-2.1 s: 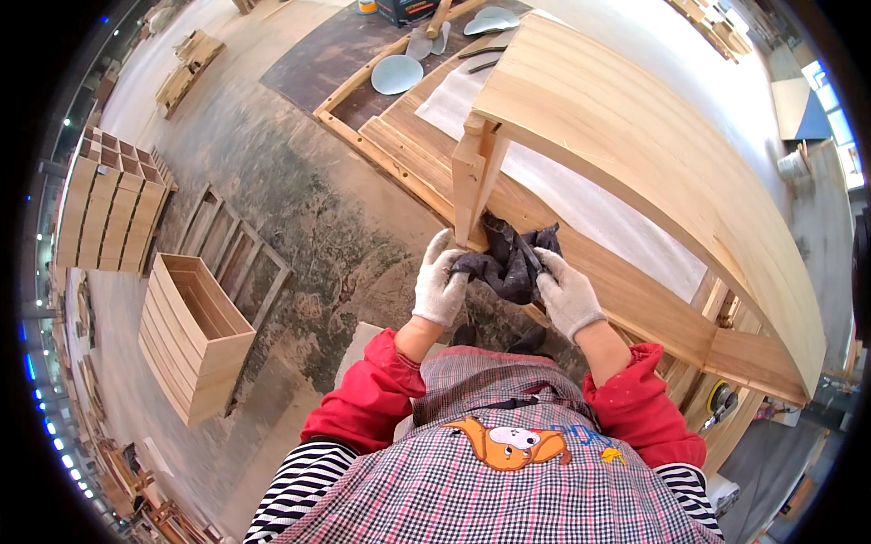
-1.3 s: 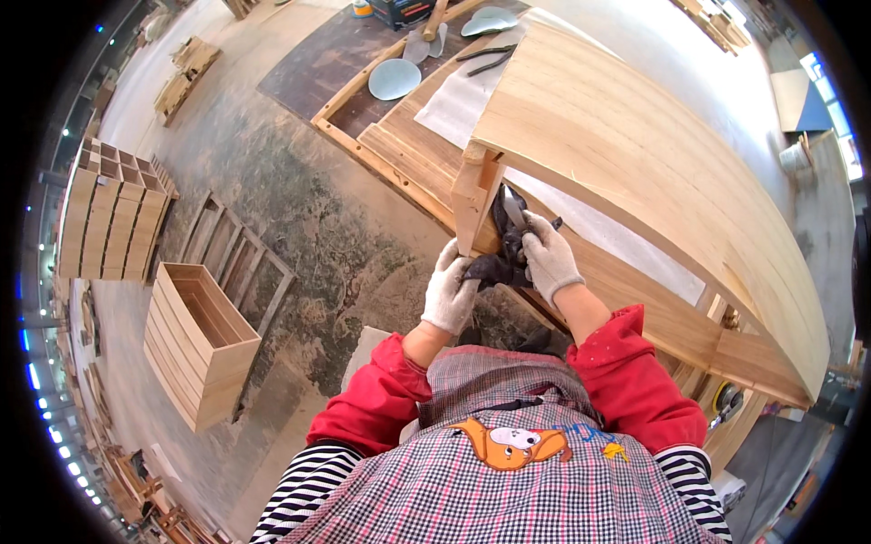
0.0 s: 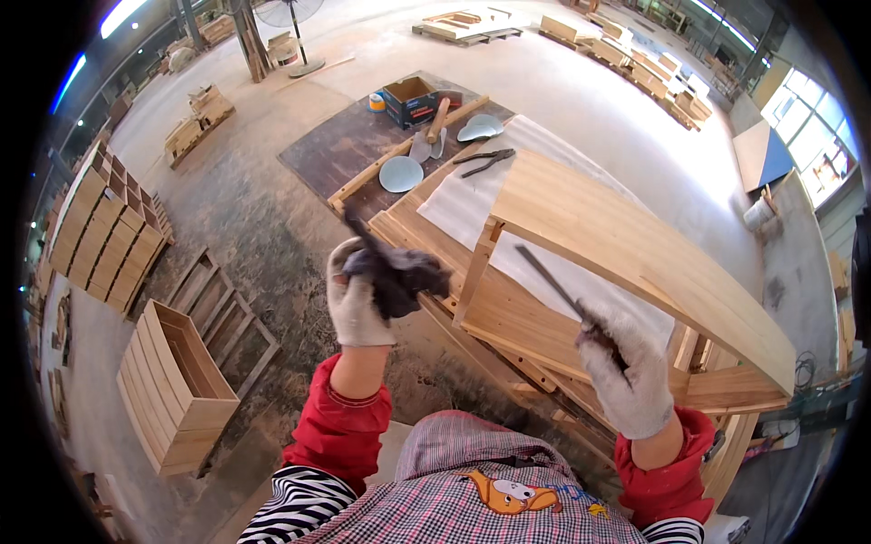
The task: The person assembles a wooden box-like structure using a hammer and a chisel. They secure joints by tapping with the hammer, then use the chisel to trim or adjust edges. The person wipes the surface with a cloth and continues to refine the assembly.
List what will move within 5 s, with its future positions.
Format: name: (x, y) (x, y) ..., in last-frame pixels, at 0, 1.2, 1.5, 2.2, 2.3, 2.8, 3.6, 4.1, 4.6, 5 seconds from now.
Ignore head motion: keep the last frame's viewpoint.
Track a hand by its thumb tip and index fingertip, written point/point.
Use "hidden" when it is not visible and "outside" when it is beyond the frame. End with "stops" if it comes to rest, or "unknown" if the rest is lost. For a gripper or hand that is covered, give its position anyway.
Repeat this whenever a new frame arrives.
dark cloth rag: (397, 276) (463, 281) (463, 281) (468, 282) (468, 283) (467, 280) (461, 283) (464, 282) (407, 304) (613, 389)
wood-handled scraper chisel: (572, 305) (581, 273) (574, 269) (571, 262) (563, 257) (572, 265) (551, 274) (574, 263) (566, 339) (672, 436)
left hand: (367, 267)/(364, 246) (465, 281)/(460, 242) (464, 280)/(456, 244) (467, 279)/(458, 245) (465, 277)/(457, 245) (462, 279)/(456, 245) (456, 278)/(453, 249) (459, 281)/(456, 253) (377, 309)/(387, 268) (597, 368)/(595, 281)
right hand: (583, 356)/(578, 312) (603, 308)/(592, 270) (599, 305)/(585, 270) (591, 293)/(576, 264) (589, 295)/(575, 265) (595, 295)/(582, 262) (576, 304)/(553, 283) (598, 286)/(581, 263) (582, 371)/(562, 338) (688, 444)/(683, 420)

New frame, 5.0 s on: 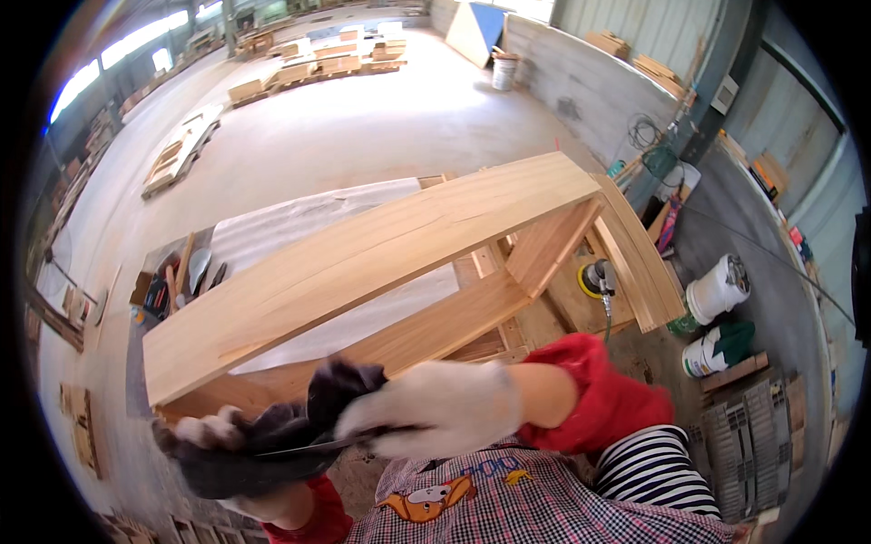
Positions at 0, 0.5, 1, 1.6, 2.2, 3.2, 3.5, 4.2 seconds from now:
dark cloth rag: (279, 438) (488, 306) (596, 231) (581, 206) (578, 210) (570, 212) stops
wood-handled scraper chisel: (340, 443) (635, 238) (632, 239) (621, 211) (615, 200) (600, 206) (618, 201) (613, 199)
curved wooden box frame: (388, 286) (388, 286) (388, 286) (388, 286) (376, 302) stops
left hand: (213, 453)/(178, 403) (484, 292)/(442, 242) (580, 197)/(582, 189) (536, 196)/(535, 180) (539, 213)/(543, 195) stops
right hand: (380, 430)/(356, 414) (649, 250)/(638, 224) (643, 255)/(624, 231) (642, 235)/(631, 211) (636, 202)/(623, 193) (625, 203)/(609, 198) (637, 207)/(627, 194) (635, 202)/(623, 193)

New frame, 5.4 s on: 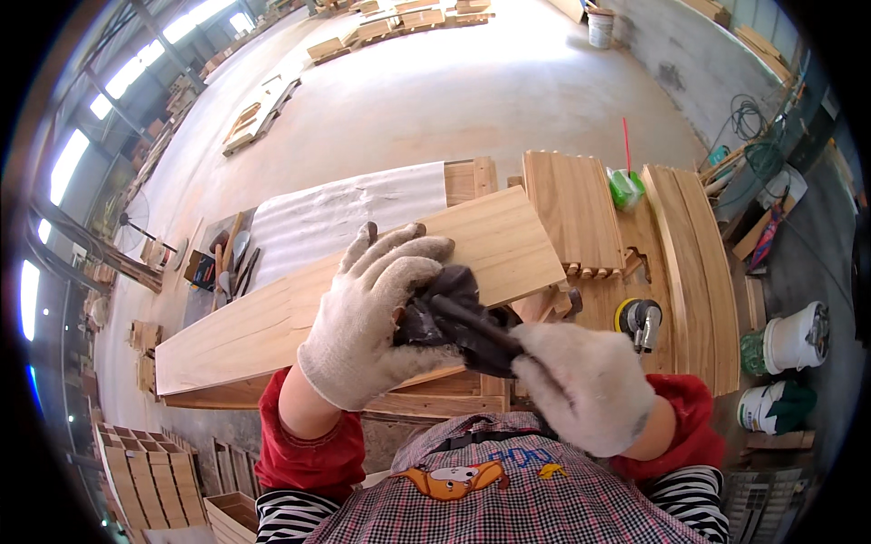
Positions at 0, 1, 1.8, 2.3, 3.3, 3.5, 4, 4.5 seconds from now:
dark cloth rag: (456, 320) (482, 340) (482, 342) (479, 356) (482, 360) (481, 359) (484, 363) (361, 380)
wood-handled scraper chisel: (510, 343) (613, 275) (635, 318) (606, 375) (598, 375) (585, 376) (603, 376) hidden
curved wooden box frame: (367, 306) (375, 305) (359, 315) (343, 322) (349, 321) (351, 320) (350, 319) (282, 342)
left hand: (457, 343)/(441, 282) (432, 333)/(435, 304) (453, 332)/(449, 300) (464, 333)/(451, 305) (470, 334)/(456, 303) (468, 335)/(454, 304) (470, 330)/(457, 301) (416, 460)/(418, 437)
right hand: (524, 368)/(519, 343) (648, 283)/(637, 263) (640, 343)/(639, 351) (602, 343)/(597, 336) (598, 347)/(592, 336) (590, 351)/(581, 340) (602, 334)/(592, 329) (471, 467)/(474, 442)

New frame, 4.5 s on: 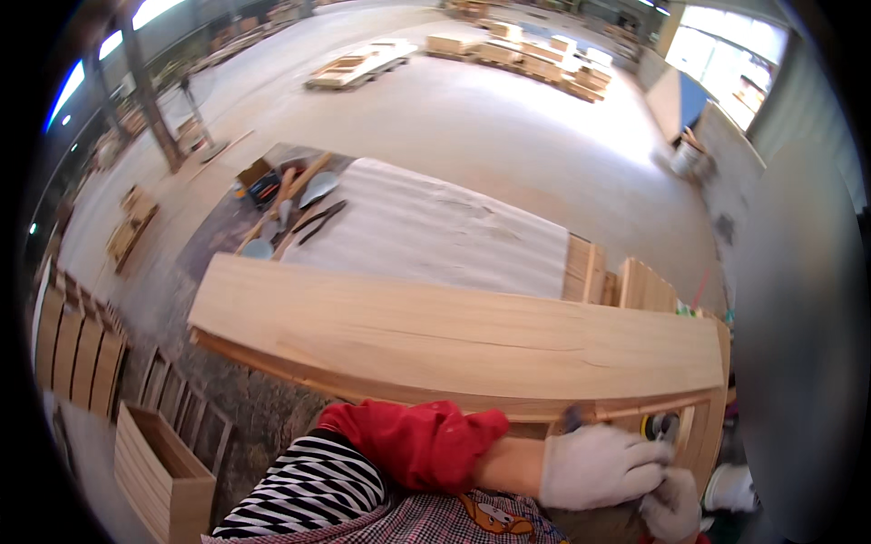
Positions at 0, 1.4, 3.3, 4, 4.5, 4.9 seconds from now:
dark cloth rag: (569, 419) (288, 383) (225, 349) (235, 346) (222, 347) (219, 347)
wood-handled scraper chisel: hidden hidden hidden hidden (600, 376) (598, 355)
curved wooden box frame: (456, 347) (433, 310) (450, 294) (433, 305) (473, 305) (468, 299)
left hand: (626, 488)/(635, 470) (296, 301)/(307, 299) (232, 255)/(248, 241) (223, 244)/(234, 230) (197, 247)/(209, 236) (189, 260)/(203, 251)
right hand: (643, 495)/(638, 479) (689, 352)/(680, 355) (774, 275)/(773, 265) (576, 421)/(577, 402) (600, 388)/(601, 382) (598, 364)/(603, 357)

